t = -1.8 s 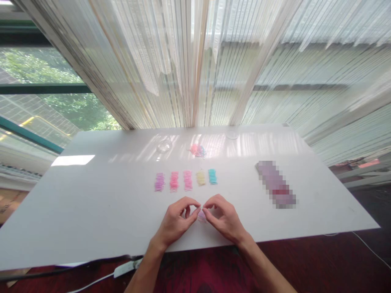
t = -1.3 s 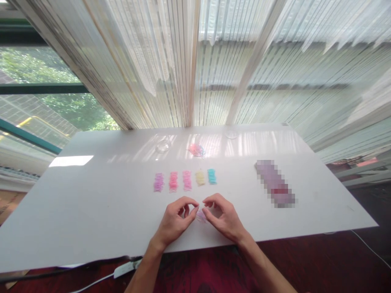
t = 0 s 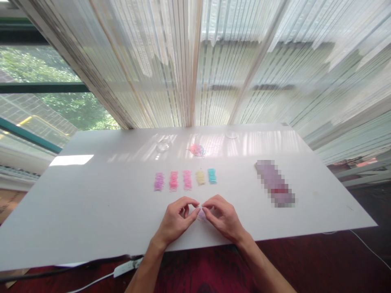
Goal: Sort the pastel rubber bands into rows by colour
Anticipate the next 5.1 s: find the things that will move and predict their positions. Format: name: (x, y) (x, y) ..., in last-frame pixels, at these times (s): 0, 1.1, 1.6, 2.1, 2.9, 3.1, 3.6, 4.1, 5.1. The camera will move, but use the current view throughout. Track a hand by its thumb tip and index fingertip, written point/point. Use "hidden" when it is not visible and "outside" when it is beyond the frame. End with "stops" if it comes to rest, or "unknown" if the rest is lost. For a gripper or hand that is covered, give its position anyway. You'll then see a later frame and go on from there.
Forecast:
teal rubber band: hidden hidden hidden (203, 205) (215, 178) (214, 180) hidden hidden hidden
left hand: (198, 209)/(198, 208) (198, 210)/(199, 211) (197, 209)/(197, 211) (196, 208)/(196, 210) (195, 207)/(196, 207) (195, 206)/(196, 208) (195, 217)/(199, 206) (196, 211)/(201, 210) (198, 206)/(199, 207)
right hand: (205, 208)/(202, 209) (204, 210)/(201, 209) (205, 208)/(203, 210) (206, 207)/(204, 209) (218, 179)/(216, 180) (219, 179)/(217, 180) (217, 198)/(214, 199) (208, 211)/(205, 213) (206, 206)/(205, 209)

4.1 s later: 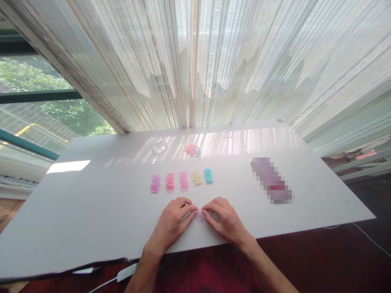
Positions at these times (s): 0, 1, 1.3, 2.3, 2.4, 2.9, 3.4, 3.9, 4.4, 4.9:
pink rubber band: hidden hidden (197, 205) (169, 190) (169, 190) (173, 189) hidden hidden hidden hidden
purple rubber band: hidden hidden hidden hidden hidden hidden (178, 188) (153, 191) stops
left hand: (193, 212)/(198, 211) (194, 207)/(196, 207) (194, 207)/(195, 208) (165, 191)/(166, 190) (165, 191)/(166, 190) (171, 191)/(173, 191) (175, 191)/(177, 189) (150, 194)/(151, 192) stops

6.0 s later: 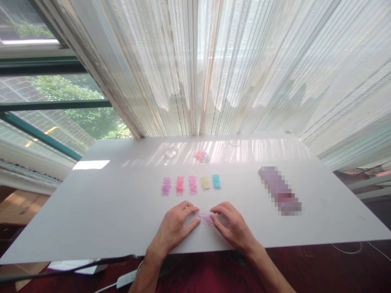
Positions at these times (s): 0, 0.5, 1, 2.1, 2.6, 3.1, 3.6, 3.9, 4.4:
light pink rubber band: hidden hidden hidden hidden hidden hidden hidden (200, 213) (194, 199)
left hand: (197, 220)/(200, 212) (196, 216)/(199, 216) (191, 218)/(195, 221) (200, 216)/(202, 217) (198, 214)/(199, 216) (197, 214)/(199, 214) (200, 217)/(201, 212) (197, 214)/(199, 215) (191, 200)/(193, 200)

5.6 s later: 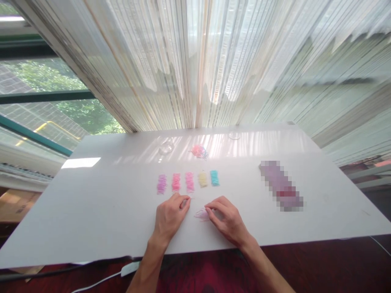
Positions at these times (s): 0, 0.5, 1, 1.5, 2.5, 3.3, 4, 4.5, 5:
light pink rubber band: (192, 198) (188, 189) hidden hidden hidden hidden hidden hidden hidden
left hand: (187, 199)/(188, 201) (183, 191)/(185, 191) (197, 217)/(199, 211) (195, 216)/(200, 215) (195, 216)/(197, 215) (193, 216)/(196, 216) (195, 216)/(198, 212) (196, 216)/(199, 215) (194, 215)/(196, 215)
right hand: (209, 208)/(205, 210) (209, 208)/(205, 210) (213, 209)/(208, 207) (209, 215)/(206, 213) (204, 215)/(201, 215) stops

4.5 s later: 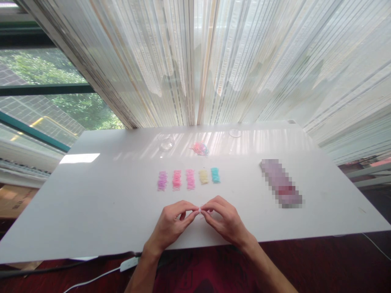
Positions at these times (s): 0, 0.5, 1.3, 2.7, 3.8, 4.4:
purple rubber band: hidden hidden hidden (197, 211) (161, 187) hidden
left hand: (197, 213)/(200, 212) (195, 211)/(197, 212) (193, 211)/(194, 213) (193, 211)/(194, 214) (157, 188)/(158, 188) (192, 211)/(194, 205)
right hand: (204, 211)/(201, 212) (204, 210)/(202, 212) (204, 209)/(202, 212) (205, 211)/(204, 214) (214, 203)/(211, 205) (216, 206)/(212, 206)

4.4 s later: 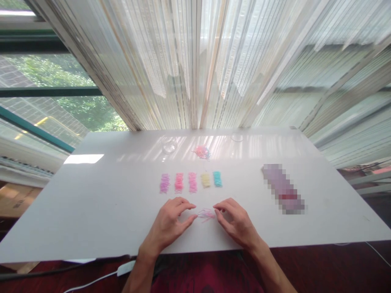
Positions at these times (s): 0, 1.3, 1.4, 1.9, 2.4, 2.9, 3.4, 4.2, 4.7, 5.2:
left hand: (193, 215)/(195, 208) (196, 217)/(198, 219) (197, 217)/(199, 218) (198, 218)/(200, 215) (198, 217)/(199, 217) (197, 217)/(200, 217) (199, 216)/(202, 216) (199, 216)/(202, 217) (198, 216)/(202, 216) (197, 215)/(198, 214)
right hand: (218, 210)/(214, 210) (207, 217)/(205, 218) (207, 217)/(205, 218) (207, 218)/(205, 217) (208, 218)/(206, 217) (208, 217)/(206, 217) (209, 216)/(206, 218) (208, 216)/(206, 219) (208, 216)/(205, 217) (208, 215)/(204, 214)

